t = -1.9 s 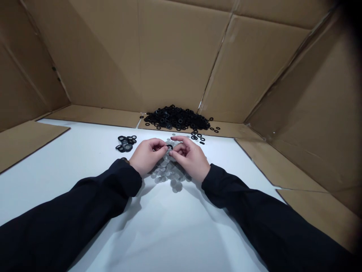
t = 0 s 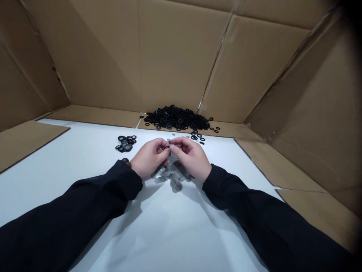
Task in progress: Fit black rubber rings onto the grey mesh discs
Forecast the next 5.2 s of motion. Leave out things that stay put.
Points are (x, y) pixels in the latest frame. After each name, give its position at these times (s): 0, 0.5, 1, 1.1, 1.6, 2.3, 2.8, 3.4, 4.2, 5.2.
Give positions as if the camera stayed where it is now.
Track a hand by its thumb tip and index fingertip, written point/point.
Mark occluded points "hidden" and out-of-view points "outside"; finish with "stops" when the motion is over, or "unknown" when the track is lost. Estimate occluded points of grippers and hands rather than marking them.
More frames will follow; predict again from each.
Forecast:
right hand: (171, 147)/(170, 144) (170, 148)/(172, 150) (172, 147)/(171, 147) (172, 146)/(172, 146) (175, 147)/(176, 147) (176, 148)/(176, 146) (175, 147)/(175, 145) (171, 147)/(172, 149) (170, 146)/(172, 153) (170, 149)/(171, 153)

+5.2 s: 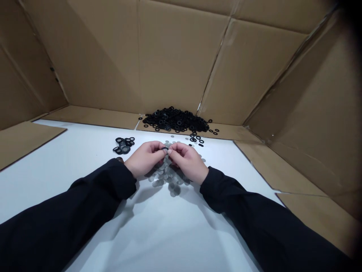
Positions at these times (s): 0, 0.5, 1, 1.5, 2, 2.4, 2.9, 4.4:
left hand: (169, 153)/(164, 156) (170, 152)/(165, 155) (172, 155)/(164, 156) (170, 148)/(165, 152) (168, 146)/(164, 150) (170, 151)/(167, 154) (170, 147)/(166, 150) (173, 150)/(166, 151)
right hand: (168, 151)/(169, 155) (169, 151)/(170, 154) (170, 151)/(171, 153) (169, 151)/(170, 155) (166, 153)/(166, 157) (170, 148)/(168, 148) (168, 150)/(168, 153) (169, 149)/(171, 153)

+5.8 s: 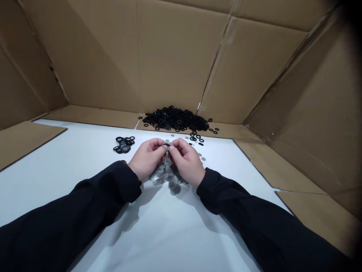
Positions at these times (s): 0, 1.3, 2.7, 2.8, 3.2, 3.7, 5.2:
right hand: (170, 147)/(172, 152) (169, 147)/(171, 153) (171, 149)/(172, 154) (171, 150)/(172, 154) (172, 148)/(174, 153) (170, 150)/(172, 155) (170, 155)/(172, 158)

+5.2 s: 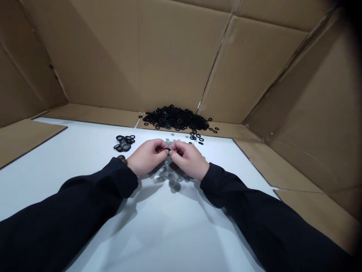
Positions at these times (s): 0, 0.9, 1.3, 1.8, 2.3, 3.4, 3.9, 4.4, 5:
left hand: (170, 151)/(168, 154) (171, 150)/(168, 151) (171, 150)/(168, 154) (169, 144)/(166, 149) (170, 148)/(168, 151) (171, 144)/(168, 149) (173, 147)/(170, 151) (172, 148)/(169, 150) (170, 147)/(169, 150)

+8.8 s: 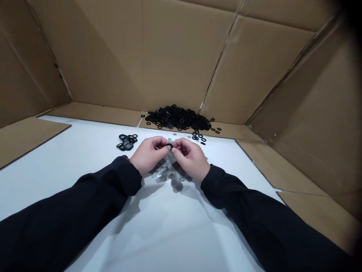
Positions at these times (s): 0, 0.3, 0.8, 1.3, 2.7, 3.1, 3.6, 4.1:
right hand: (174, 151)/(174, 151) (174, 151)/(175, 152) (175, 155)/(177, 157) (173, 155)/(171, 150) (173, 155)/(173, 146) (174, 154)/(170, 147) (173, 155)/(169, 147) (173, 156)/(167, 146)

